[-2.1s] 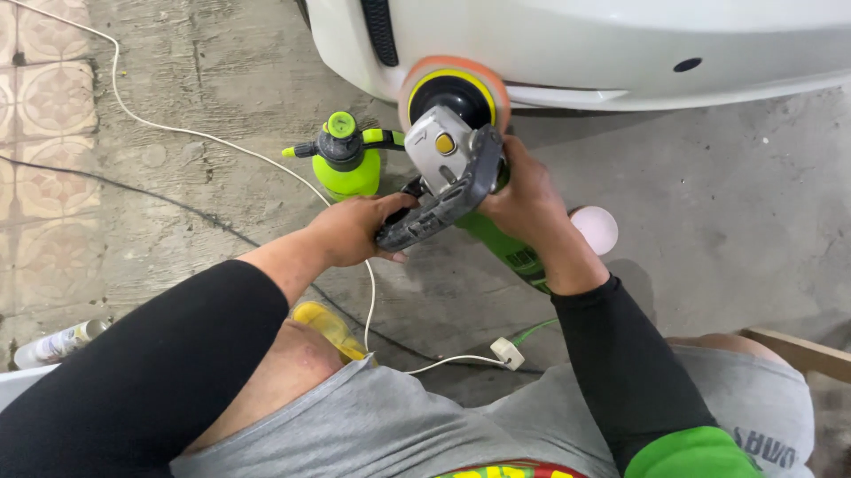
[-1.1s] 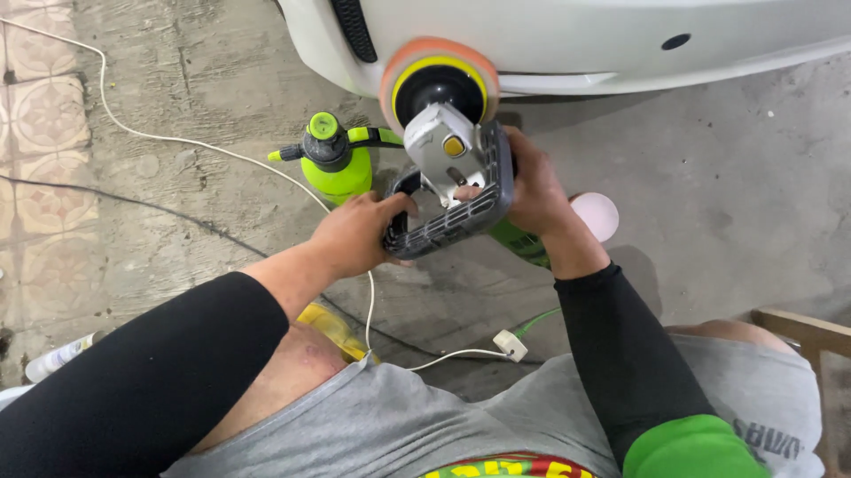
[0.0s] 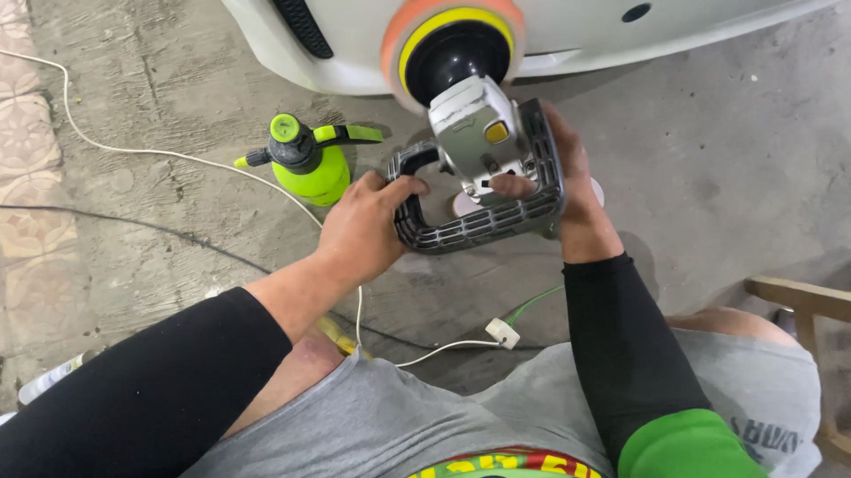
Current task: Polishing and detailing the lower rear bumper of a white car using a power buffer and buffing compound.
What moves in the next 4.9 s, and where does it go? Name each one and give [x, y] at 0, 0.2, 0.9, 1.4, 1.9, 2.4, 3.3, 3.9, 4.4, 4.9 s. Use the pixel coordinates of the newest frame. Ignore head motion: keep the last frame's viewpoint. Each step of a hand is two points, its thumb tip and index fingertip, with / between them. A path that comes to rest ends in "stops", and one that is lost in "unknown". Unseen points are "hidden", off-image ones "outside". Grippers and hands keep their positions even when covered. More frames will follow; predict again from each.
green power buffer with orange pad: [481, 143] [487, 149] [540, 158] [559, 147] [589, 124] [465, 120] [375, 93] [395, 110] [399, 146] [414, 166]
left hand: [413, 239]/[422, 191] [428, 250]/[433, 201] [481, 255]/[484, 206] [494, 243]/[502, 190] [505, 222]/[516, 159] [352, 230]/[380, 171] [315, 193]/[314, 140] [331, 211]/[345, 159] [361, 249]/[369, 200] [376, 278]/[376, 221]
right hand: [492, 190]/[506, 116] [501, 195]/[509, 117] [595, 163]/[575, 150] [604, 165]/[589, 159] [568, 162]/[570, 142] [467, 164]/[490, 96] [357, 134]/[408, 51] [384, 155]/[433, 72] [387, 186]/[428, 123] [415, 191]/[438, 143]

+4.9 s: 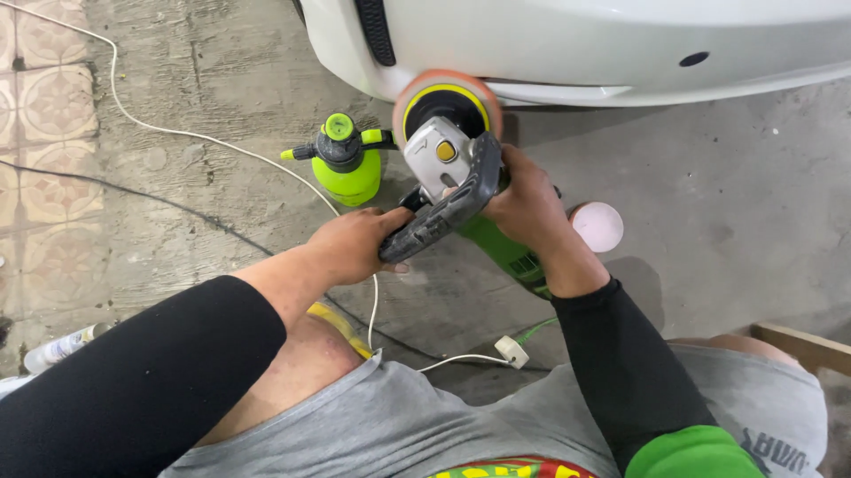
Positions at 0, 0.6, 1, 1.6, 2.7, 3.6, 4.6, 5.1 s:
green power buffer with orange pad: [455, 170] [437, 167] [472, 174] [590, 190] [599, 177] [442, 160] [448, 167] [434, 156]
left hand: [404, 273]/[409, 220] [388, 270]/[393, 216] [407, 266]/[419, 226] [522, 267]/[546, 220] [513, 267]/[538, 207] [358, 229]/[391, 189] [386, 262]/[402, 219] [375, 255]/[387, 210]
right hand: [455, 193]/[480, 152] [436, 190]/[464, 145] [478, 207]/[496, 158] [625, 223]/[608, 206] [608, 207]/[612, 170] [457, 195]/[477, 148] [463, 182]/[462, 163] [448, 170]/[448, 148]

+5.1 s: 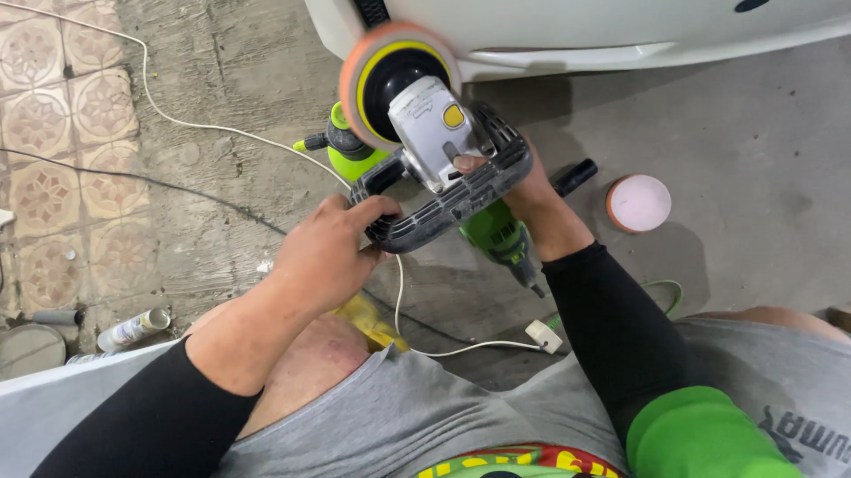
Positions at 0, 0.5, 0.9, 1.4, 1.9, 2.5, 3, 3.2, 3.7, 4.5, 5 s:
green power buffer with orange pad: [441, 149] [434, 146] [438, 138] [462, 150] [545, 159] [647, 147] [552, 153] [511, 144] [465, 124] [683, 114] [594, 96]
left hand: [387, 256]/[395, 210] [375, 252]/[385, 203] [371, 252]/[384, 200] [396, 252]/[409, 209] [448, 248]/[482, 209] [530, 243]/[570, 182] [441, 250]/[474, 194] [401, 240]/[426, 184] [340, 218]/[367, 158] [553, 204]/[572, 106] [450, 202]/[462, 126]
right hand: [460, 161]/[460, 137] [456, 161]/[457, 147] [460, 155]/[461, 109] [482, 172]/[482, 142] [552, 194]/[561, 156] [662, 185]/[643, 122] [575, 188]/[574, 130] [528, 189]/[534, 114] [479, 164]/[488, 116] [704, 130]/[707, 94] [632, 130]/[617, 88]

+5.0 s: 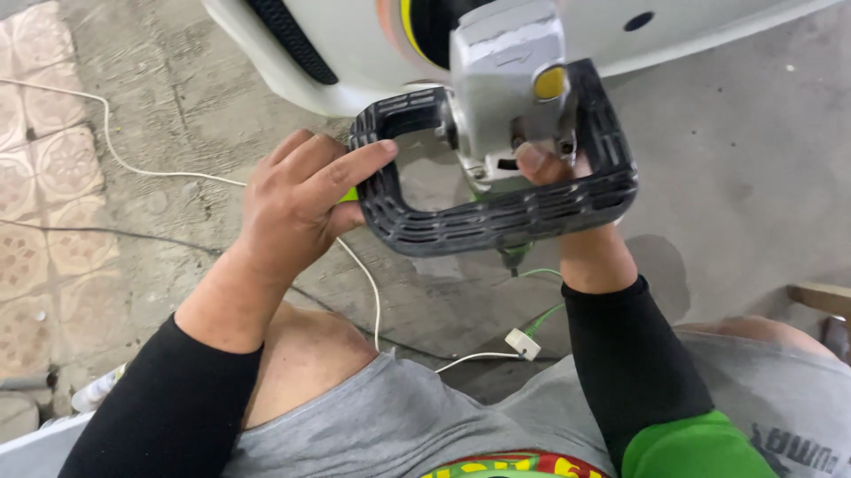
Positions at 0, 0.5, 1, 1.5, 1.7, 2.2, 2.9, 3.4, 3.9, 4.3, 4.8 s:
green power buffer with orange pad: [512, 106] [353, 117] [297, 113] [336, 113] [386, 117] [641, 121] [794, 151] outside outside [782, 157] [589, 197]
left hand: [386, 216]/[389, 144] [304, 219]/[300, 164] [278, 227]/[263, 168] [282, 231]/[270, 174] [299, 229]/[291, 170] [441, 221]/[447, 154] [581, 307]/[550, 225] [587, 263]/[578, 211] [552, 295]/[558, 267] [496, 254]/[503, 205] [480, 247]/[475, 215]
right hand: [557, 134]/[543, 96] [420, 152]/[438, 107] [387, 154]/[396, 102] [379, 160]/[390, 100] [409, 166]/[418, 112] [564, 163]/[565, 144] [846, 150]/[800, 108] outside outside/[785, 133] [749, 194]/[713, 118] [557, 200]/[560, 188]

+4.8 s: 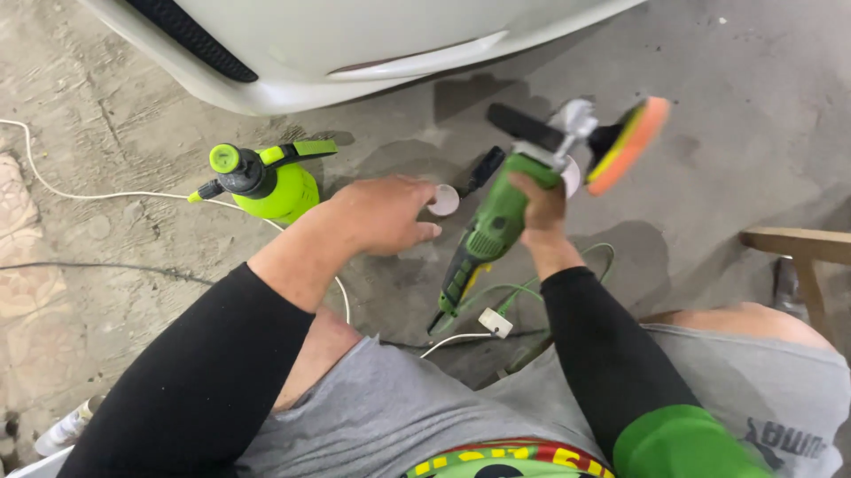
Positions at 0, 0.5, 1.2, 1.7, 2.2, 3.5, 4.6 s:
green power buffer with orange pad: [535, 173] [424, 202] [376, 210] [359, 191] stops
green power cord: [605, 247] [605, 247] [605, 247] [605, 247] [605, 247] [572, 241] [585, 254]
left hand: [435, 235]/[428, 203] [440, 304]/[436, 264] [438, 336]/[433, 293] [437, 326]/[434, 292] [439, 315]/[433, 280] [440, 319]/[434, 285] [445, 318]/[445, 285]
right hand: [516, 177]/[519, 164] [398, 214]/[416, 200] [356, 232]/[391, 200] [493, 206]/[509, 203] [536, 269]/[540, 284] [504, 249]/[513, 253] [454, 253]/[474, 238]

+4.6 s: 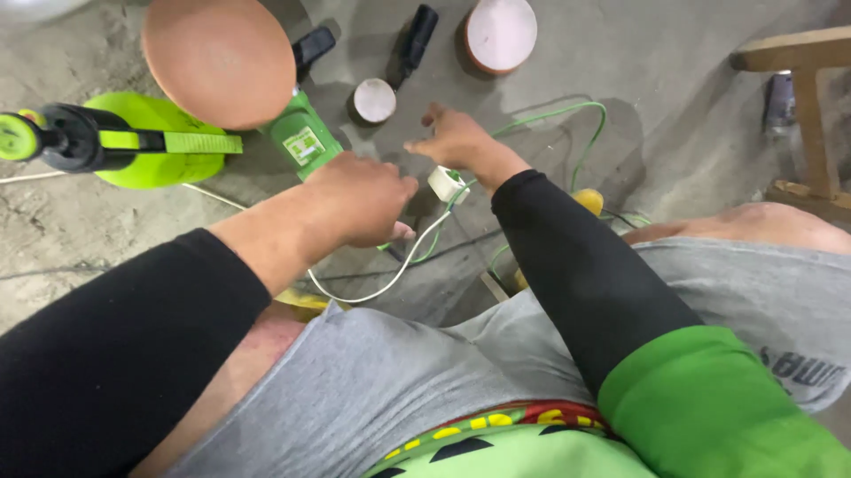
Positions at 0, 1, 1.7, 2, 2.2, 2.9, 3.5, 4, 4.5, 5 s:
green power cord: [558, 110] outside outside outside outside outside [466, 160] [497, 67] [540, 86] [553, 182]
left hand: [404, 239]/[396, 197] [454, 162]/[448, 152] [486, 221]/[476, 213] [496, 221]/[487, 214] [493, 252]/[481, 244] [456, 292]/[450, 288] [515, 325]/[504, 319] [534, 324]/[524, 319] [507, 334]/[497, 332] [479, 242]/[466, 228]
right hand: [409, 145]/[430, 117] [444, 90]/[445, 115] [526, 164]/[534, 174] [530, 170]/[529, 178] [532, 201]/[532, 206] [549, 261]/[557, 265] [536, 119]/[553, 117] [497, 129]/[501, 101] [509, 133]/[509, 134] [529, 157]/[538, 151]

